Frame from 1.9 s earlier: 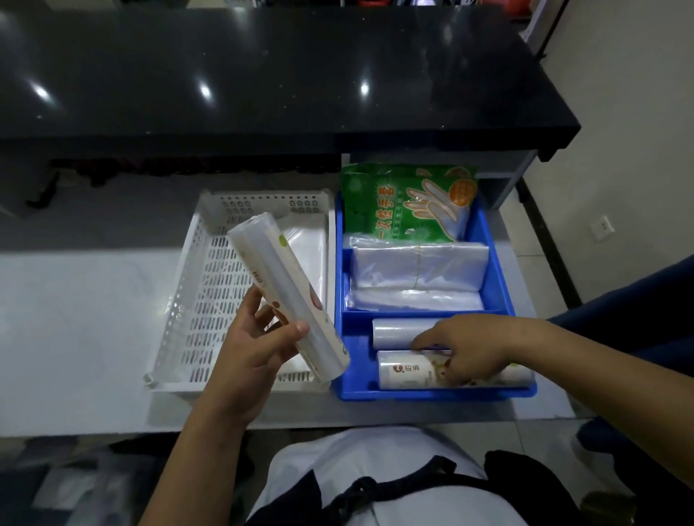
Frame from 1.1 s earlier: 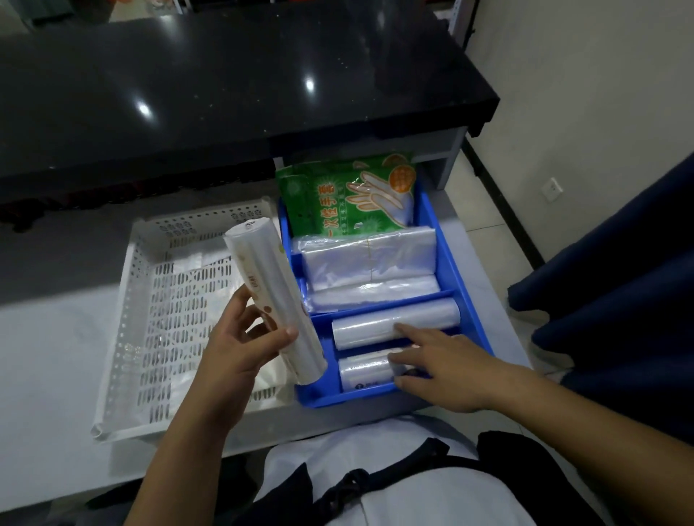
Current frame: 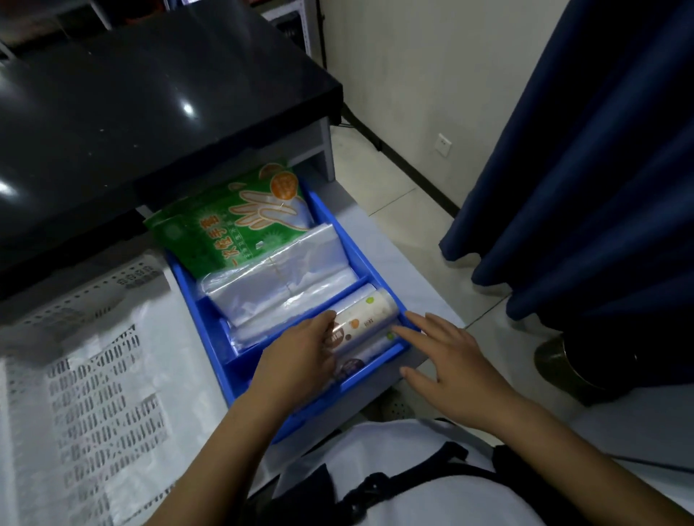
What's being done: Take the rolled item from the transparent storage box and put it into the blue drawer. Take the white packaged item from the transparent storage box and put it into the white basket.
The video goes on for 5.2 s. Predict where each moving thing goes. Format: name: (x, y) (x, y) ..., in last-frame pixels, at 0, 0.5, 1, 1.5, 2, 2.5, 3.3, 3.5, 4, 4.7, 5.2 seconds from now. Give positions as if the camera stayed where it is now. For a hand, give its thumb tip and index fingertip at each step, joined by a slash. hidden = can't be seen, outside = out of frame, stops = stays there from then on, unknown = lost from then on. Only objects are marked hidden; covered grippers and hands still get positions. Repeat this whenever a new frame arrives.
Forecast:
plastic wrap roll with fruit-print label: (336, 333) (335, 335) (336, 334) (338, 327) (330, 362) hidden hidden hidden hidden hidden hidden
left hand: (338, 352)/(337, 312) (343, 367)/(338, 305) (343, 367)/(337, 305) (337, 357)/(303, 303) outside outside outside outside outside outside outside
right hand: (400, 365)/(393, 320) (390, 369)/(384, 325) (374, 345)/(364, 303) (366, 342)/(348, 303) outside/(236, 489) outside outside outside outside outside outside

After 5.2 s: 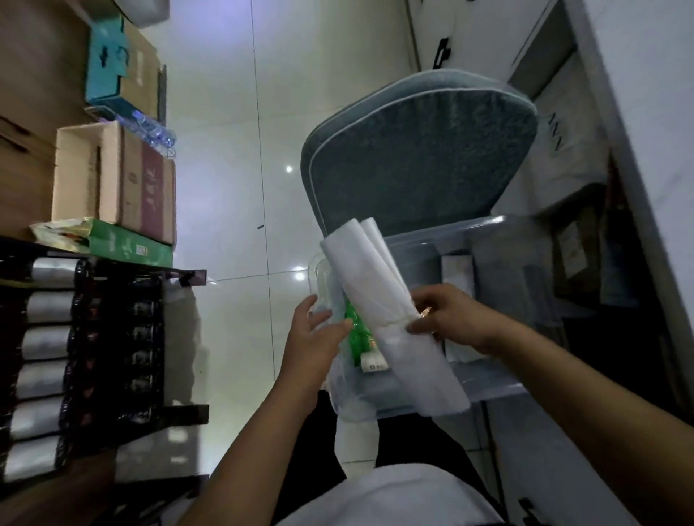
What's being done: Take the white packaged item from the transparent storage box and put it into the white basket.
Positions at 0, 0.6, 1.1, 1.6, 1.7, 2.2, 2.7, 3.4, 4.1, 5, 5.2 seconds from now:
large banded bundle of white plastic bags: (393, 320) (396, 371) (459, 455) (492, 454) (489, 449) (438, 424) (440, 432) (473, 476) outside outside outside
small banded bundle of white plastic bags: (459, 284) (459, 284) (459, 284) (459, 284) (459, 284) (459, 284) (461, 306) (503, 297) outside outside outside
left hand: (349, 319)/(324, 292) (357, 399)/(371, 373) outside/(529, 500) (520, 463)/(538, 428) (466, 378)/(475, 359) (450, 293)/(451, 293) (467, 296)/(465, 300) (500, 302)/(505, 294) outside outside outside
right hand: (409, 330)/(396, 316) (379, 495)/(391, 435) outside outside (528, 516)/(567, 521) (467, 419)/(479, 415) (471, 423)/(486, 423) (497, 483)/(521, 483) outside outside outside

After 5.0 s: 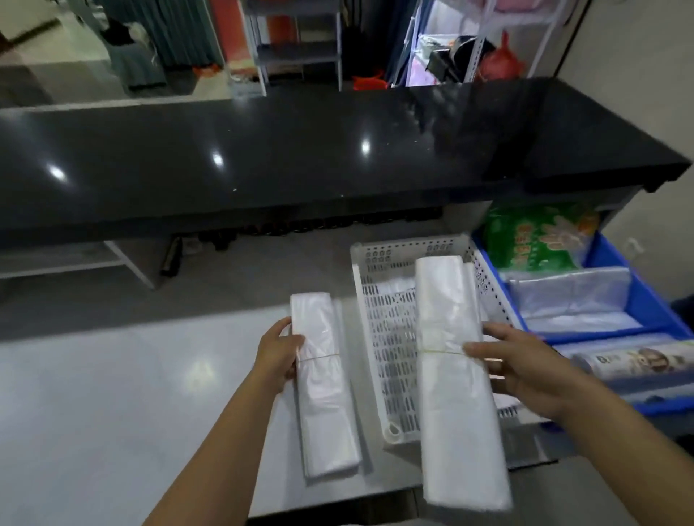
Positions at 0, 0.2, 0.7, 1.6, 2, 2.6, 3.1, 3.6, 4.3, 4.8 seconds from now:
large banded bundle of white plastic bags: (455, 371) (416, 346) (395, 336) (400, 336) (403, 337) (403, 337) (403, 337) hidden hidden hidden
small banded bundle of white plastic bags: (323, 377) (323, 378) (321, 374) (321, 374) (323, 377) (336, 337) (426, 334) (394, 339) stops
left hand: (300, 343)/(301, 319) (321, 328)/(311, 303) (365, 349)/(366, 315) (318, 372)/(292, 345) (330, 392)/(303, 355) (334, 354)/(318, 310) (413, 327)/(404, 299) (374, 346)/(369, 320) (370, 347)/(364, 319) (368, 352)/(363, 321)
right hand: (461, 353)/(452, 333) (423, 329)/(419, 322) (404, 326)/(405, 321) (392, 360)/(383, 305) (392, 360)/(384, 304) (427, 315)/(413, 284) (444, 310)/(436, 280) (401, 319)/(396, 293) (396, 323)/(397, 306) (390, 358)/(396, 311)

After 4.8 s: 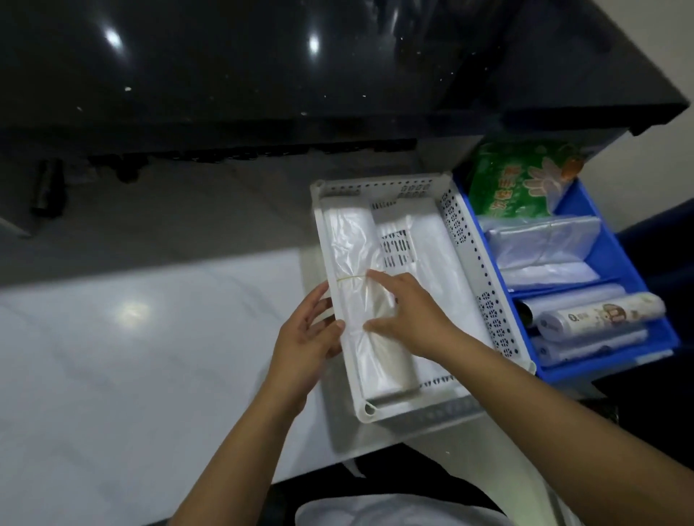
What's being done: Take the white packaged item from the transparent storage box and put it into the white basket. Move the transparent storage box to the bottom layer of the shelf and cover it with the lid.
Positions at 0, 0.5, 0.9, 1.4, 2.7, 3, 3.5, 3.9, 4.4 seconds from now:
left hand: (339, 320)/(331, 283) (337, 334)/(324, 304) outside outside outside outside outside outside outside
right hand: (363, 323)/(368, 267) (371, 331)/(374, 275) outside/(422, 491) outside outside outside outside outside outside

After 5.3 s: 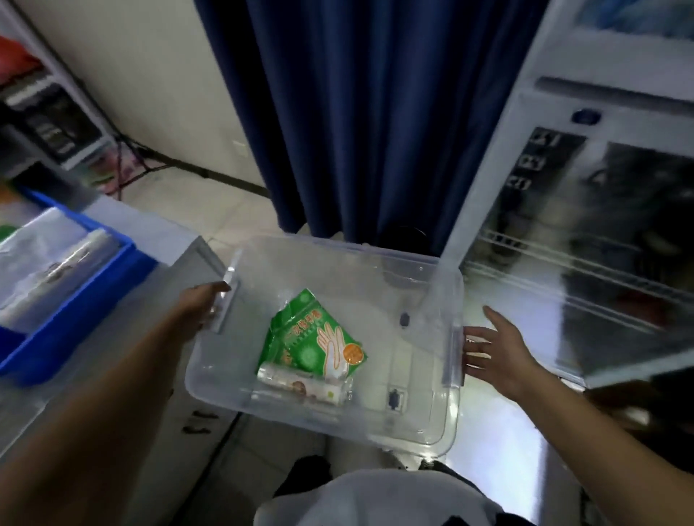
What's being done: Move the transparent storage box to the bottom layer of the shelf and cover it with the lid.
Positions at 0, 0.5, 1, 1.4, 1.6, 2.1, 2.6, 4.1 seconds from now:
transparent storage box: (331, 342) (304, 254) (286, 192) (242, 159) (214, 147) (148, 113) (91, 99) outside
left hand: (229, 291)/(225, 300) (258, 179)/(253, 190) (226, 133)/(220, 148) (160, 117)/(156, 135) (132, 103)/(136, 130) (55, 73)/(58, 102) outside outside
right hand: (476, 310)/(456, 335) (453, 284)/(428, 301) (389, 193)/(373, 209) (320, 125)/(316, 142) (278, 105)/(277, 122) (183, 67)/(179, 77) (113, 46)/(134, 76) outside

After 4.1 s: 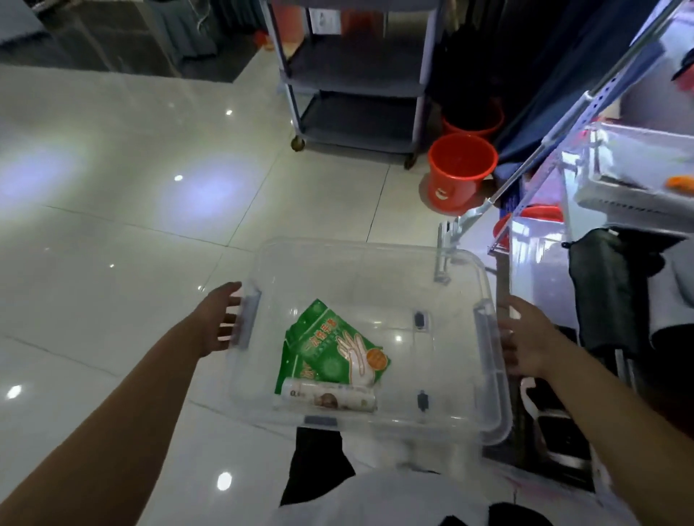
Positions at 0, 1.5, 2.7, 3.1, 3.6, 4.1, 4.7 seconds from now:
transparent storage box: (369, 338) (432, 205) (432, 301) stops
transparent box lid: (539, 266) (539, 266) (539, 266) (545, 265) (497, 262) (460, 241) (457, 267)
left hand: (245, 284)/(253, 304) (457, 147)/(450, 154) (465, 257)/(470, 252) (509, 265)/(523, 266) (473, 261)/(479, 268) (455, 228)/(463, 225) (465, 213)/(474, 182)
right hand: (493, 294)/(487, 326) (442, 235)/(431, 233) (433, 348)/(439, 354) (435, 351)/(441, 360) (437, 347)/(442, 359) (454, 297)/(471, 312) (430, 315)/(437, 318)

